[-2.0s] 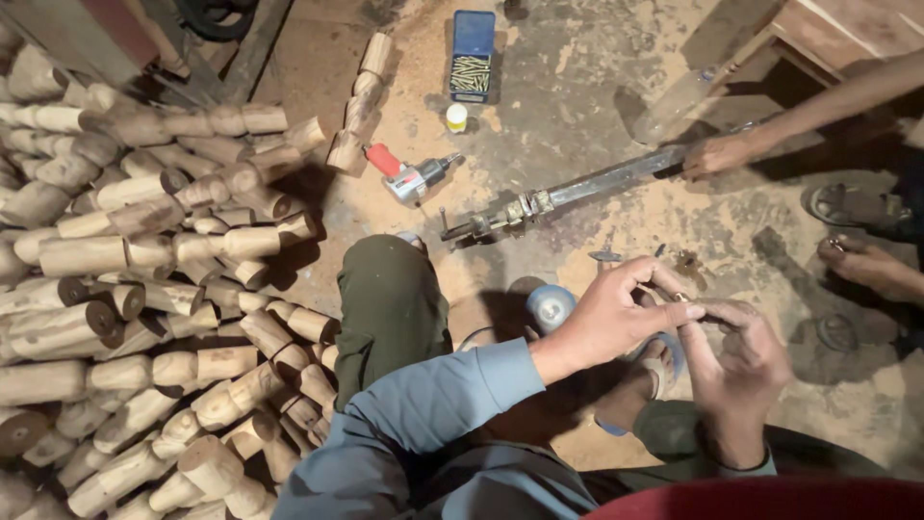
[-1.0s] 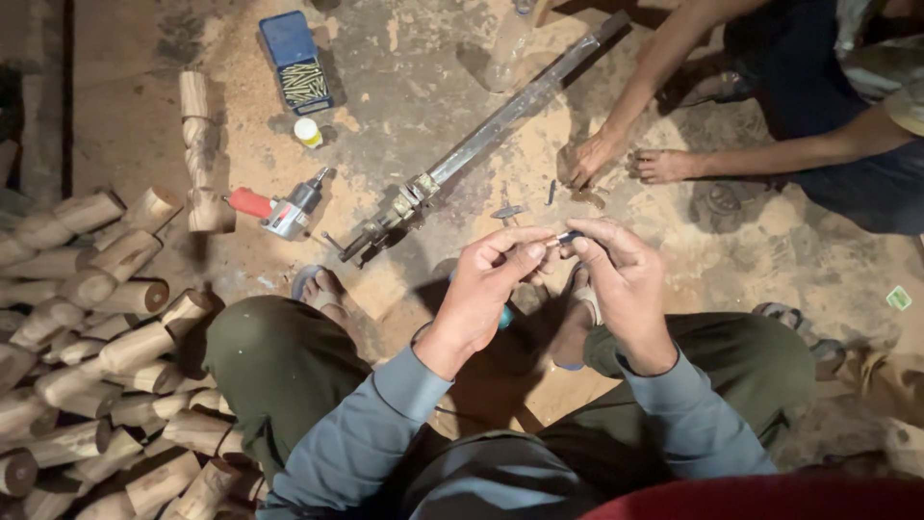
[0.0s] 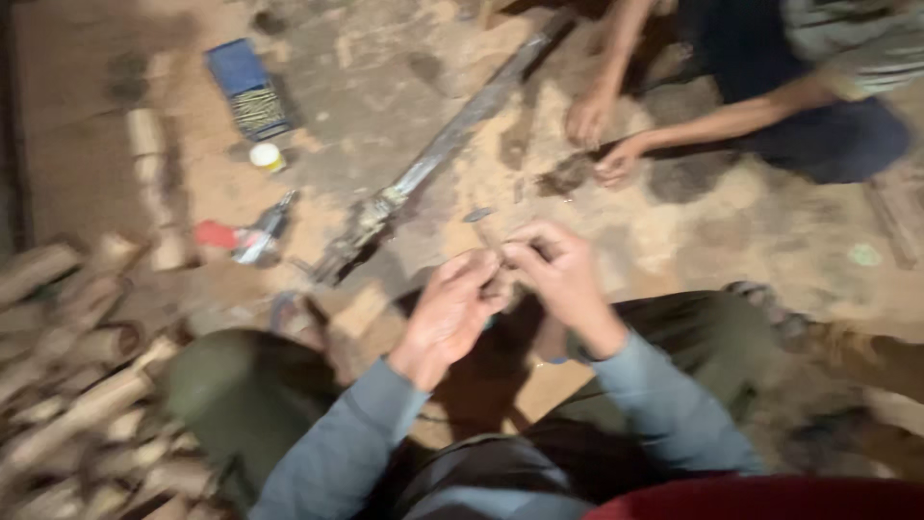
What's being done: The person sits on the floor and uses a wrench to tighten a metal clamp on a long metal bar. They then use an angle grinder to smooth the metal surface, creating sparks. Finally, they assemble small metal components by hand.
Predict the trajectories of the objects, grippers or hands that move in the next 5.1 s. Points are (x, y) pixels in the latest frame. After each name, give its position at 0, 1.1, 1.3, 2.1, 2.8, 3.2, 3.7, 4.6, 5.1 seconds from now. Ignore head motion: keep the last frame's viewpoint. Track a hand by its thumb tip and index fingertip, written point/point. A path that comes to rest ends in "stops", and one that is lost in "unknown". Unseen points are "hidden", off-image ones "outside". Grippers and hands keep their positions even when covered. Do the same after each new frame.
small brass threaded insert: hidden (516, 264) (514, 265) (525, 271) (508, 268) (505, 265) (499, 269) (490, 275) (479, 276)
short black hex bit: hidden hidden hidden hidden (530, 252) (534, 260) (587, 237) (511, 271) (499, 272)
left hand: (488, 259)/(497, 263) (516, 275)/(506, 259) (515, 273)/(503, 259) (521, 280)/(509, 266) (515, 279)/(501, 260) (510, 275)/(505, 252) (453, 260)/(456, 247) (491, 288)/(496, 268) (483, 287)/(484, 267)
right hand: (511, 249)/(511, 244) (527, 253)/(516, 248) (526, 260)/(514, 249) (536, 257)/(519, 247) (542, 251)/(533, 249) (535, 268)/(532, 257) (574, 244)/(563, 242) (522, 277)/(510, 262) (513, 275)/(511, 268)

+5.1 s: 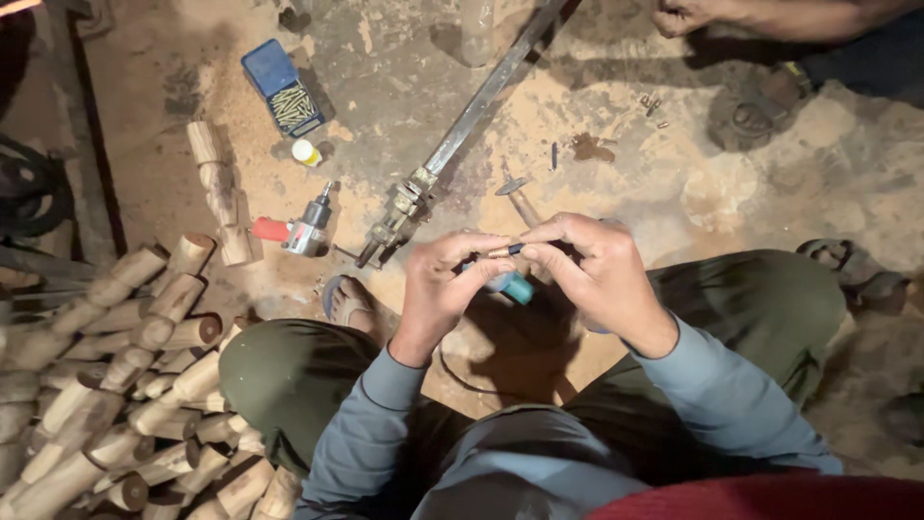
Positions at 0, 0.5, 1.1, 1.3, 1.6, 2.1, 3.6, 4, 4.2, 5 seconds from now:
small brass threaded insert: (498, 253) (498, 250) (502, 250) (501, 252) (507, 261) (458, 250) (493, 229) (492, 225) (491, 224) (489, 215)
short black hex bit: (515, 248) (515, 247) (527, 245) (527, 249) (532, 260) (557, 246) (586, 207) (582, 208) stops
left hand: (503, 264)/(502, 243) (504, 260)/(505, 242) (502, 261)/(501, 238) (502, 263)/(501, 241) (509, 270)/(507, 249) (453, 247)/(463, 247) (505, 241)/(497, 220) (502, 240)/(499, 215) (493, 237)/(502, 216) (473, 225)/(493, 217)
right hand: (530, 250)/(528, 243) (525, 248)/(520, 246) (529, 259)/(523, 241) (528, 263)/(524, 244) (532, 270)/(533, 249) (560, 257)/(559, 246) (587, 219)/(591, 205) (580, 219)/(583, 203) stops

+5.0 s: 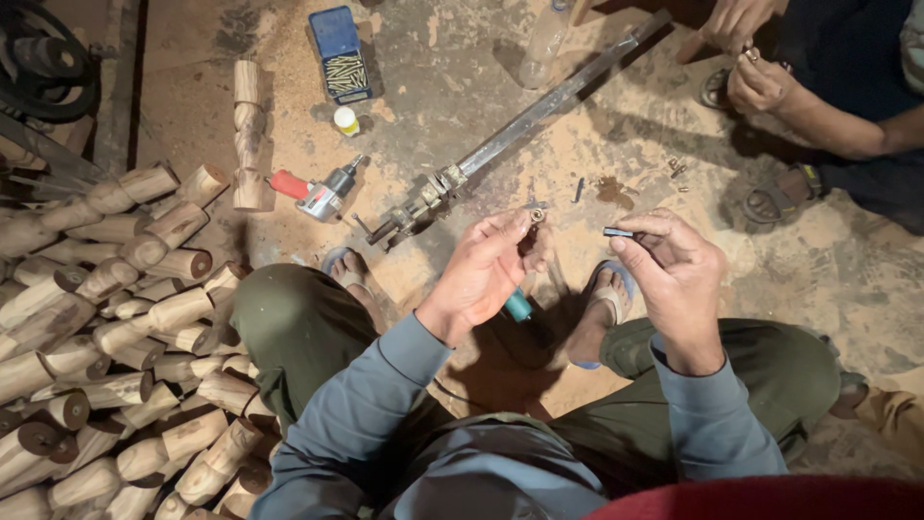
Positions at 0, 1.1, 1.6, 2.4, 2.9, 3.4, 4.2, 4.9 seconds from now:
small brass threaded insert: (537, 215) (548, 237) (547, 241) (547, 246) (539, 247) (541, 249) (548, 242) (568, 261)
short black hex bit: (619, 233) (573, 241) (571, 243) (569, 249) (568, 251) (569, 252) (566, 243) hidden
left hand: (520, 221)/(538, 219) (545, 249)/(553, 234) (546, 252)/(552, 237) (547, 255)/(550, 239) (541, 256)/(547, 244) (539, 258)/(546, 245) (553, 261)/(543, 222) (564, 266)/(567, 249)
right hand: (616, 243)/(620, 227) (583, 251)/(581, 235) (580, 250)/(580, 238) (577, 253)/(582, 247) (578, 257)/(581, 246) (575, 258)/(580, 248) (576, 241)/(567, 251) (579, 251)/(564, 254)

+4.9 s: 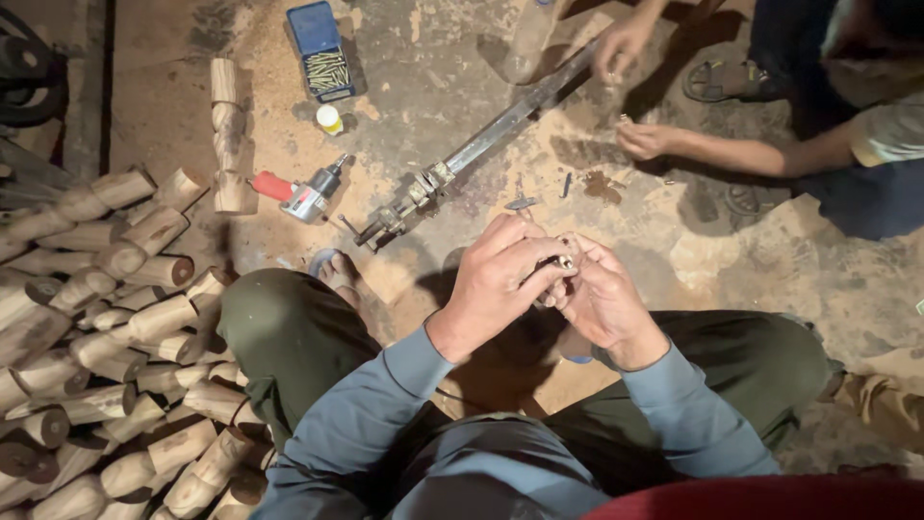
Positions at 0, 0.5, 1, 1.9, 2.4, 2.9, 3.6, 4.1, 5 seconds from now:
small brass threaded insert: (564, 261) (565, 265) (564, 261) (549, 272) (537, 276) (524, 251) hidden hidden hidden
left hand: (562, 268)/(565, 251) (559, 268)/(563, 246) (551, 272)/(564, 249) (514, 251)/(512, 261) (525, 266)/(527, 260) (521, 255)/(524, 240) (519, 239)/(531, 257) (523, 257)/(529, 250) (525, 253)/(530, 245)
right hand: (574, 251)/(559, 254) (585, 246)/(557, 245) (558, 273)/(546, 245) (539, 287)/(563, 236) (538, 295)/(553, 232) (562, 266)/(565, 247) stops

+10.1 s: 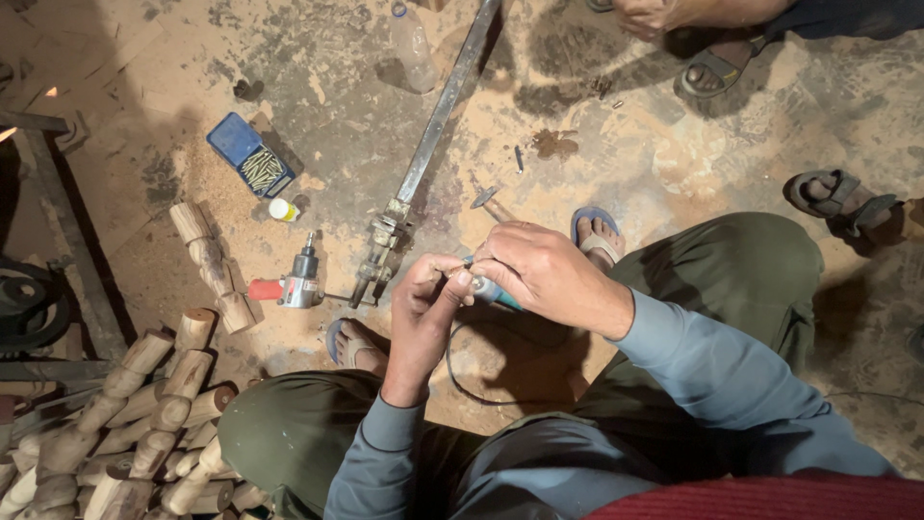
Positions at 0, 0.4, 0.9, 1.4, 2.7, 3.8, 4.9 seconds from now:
small brass threaded insert: hidden hidden hidden hidden (556, 134) (476, 230) (497, 221)
short black hex bit: (468, 266) (470, 265) (448, 257) (428, 250) hidden (499, 222) (477, 225)
right hand: (479, 273)/(482, 265) (483, 273)/(488, 267) (465, 295)/(451, 301) outside/(387, 498) (580, 143)/(583, 144) (506, 233)/(500, 216) (492, 229)/(487, 221)

